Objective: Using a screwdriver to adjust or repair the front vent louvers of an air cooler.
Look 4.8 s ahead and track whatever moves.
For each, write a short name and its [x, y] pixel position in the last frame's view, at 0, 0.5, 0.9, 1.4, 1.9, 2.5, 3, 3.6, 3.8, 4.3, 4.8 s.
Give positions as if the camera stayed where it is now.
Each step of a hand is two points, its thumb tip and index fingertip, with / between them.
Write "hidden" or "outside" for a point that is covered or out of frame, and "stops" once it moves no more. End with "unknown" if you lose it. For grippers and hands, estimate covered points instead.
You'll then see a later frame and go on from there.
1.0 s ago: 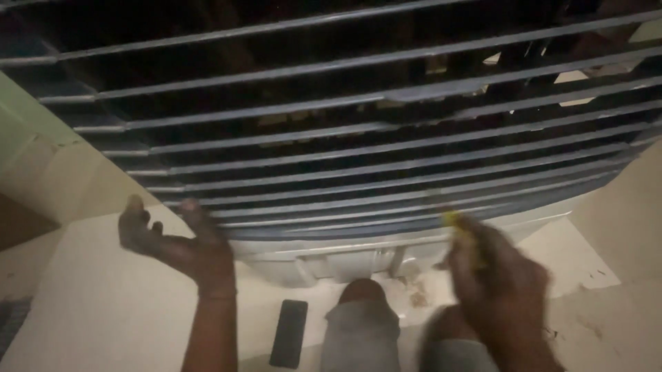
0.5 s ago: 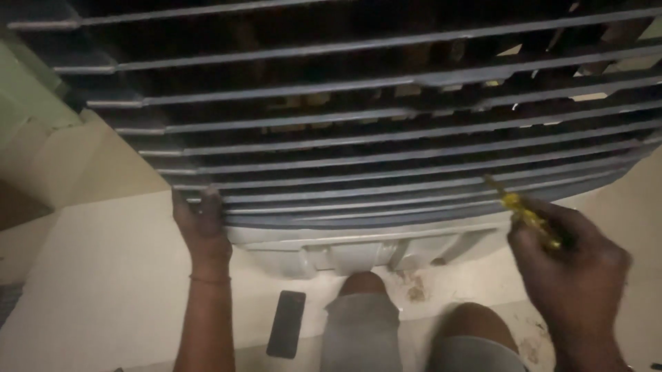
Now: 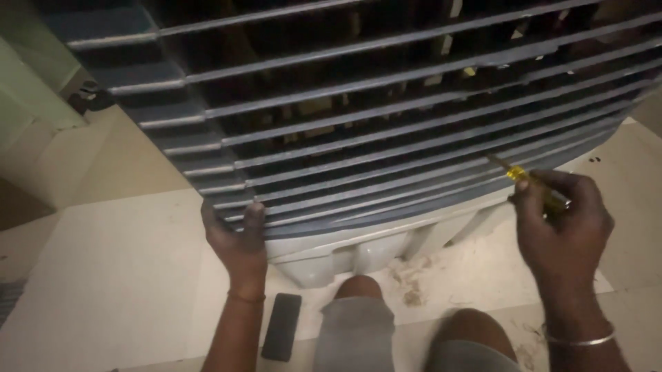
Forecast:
yellow-handled screwdriver: [524, 180] [517, 173] [516, 173] [458, 197] [539, 185] [477, 211] [535, 201] [456, 213] [534, 201] [529, 210] [589, 197]
air cooler with dark louvered grille: [378, 124] [376, 130] [380, 130] [389, 132] [392, 131] [398, 138] [398, 135] [399, 137] [400, 134] [399, 134] [395, 131]
left hand: [259, 206]/[228, 190] [255, 209]/[229, 197] [256, 206]/[230, 194] [251, 209]/[230, 195] [243, 207]/[203, 199] [282, 198]/[278, 193] [274, 192]/[272, 189] [268, 194]/[272, 191] [265, 196]/[273, 186] [272, 194]/[272, 188] [263, 202]/[268, 191]
right hand: [522, 182]/[534, 178] [504, 177]/[506, 167] [500, 180]/[499, 170] [477, 197]/[473, 184] [530, 190]/[529, 178] [494, 219]/[492, 206] [523, 208]/[523, 199] [477, 222]/[472, 210] [530, 208]/[531, 199] [541, 218]/[542, 203] [574, 208]/[574, 196]

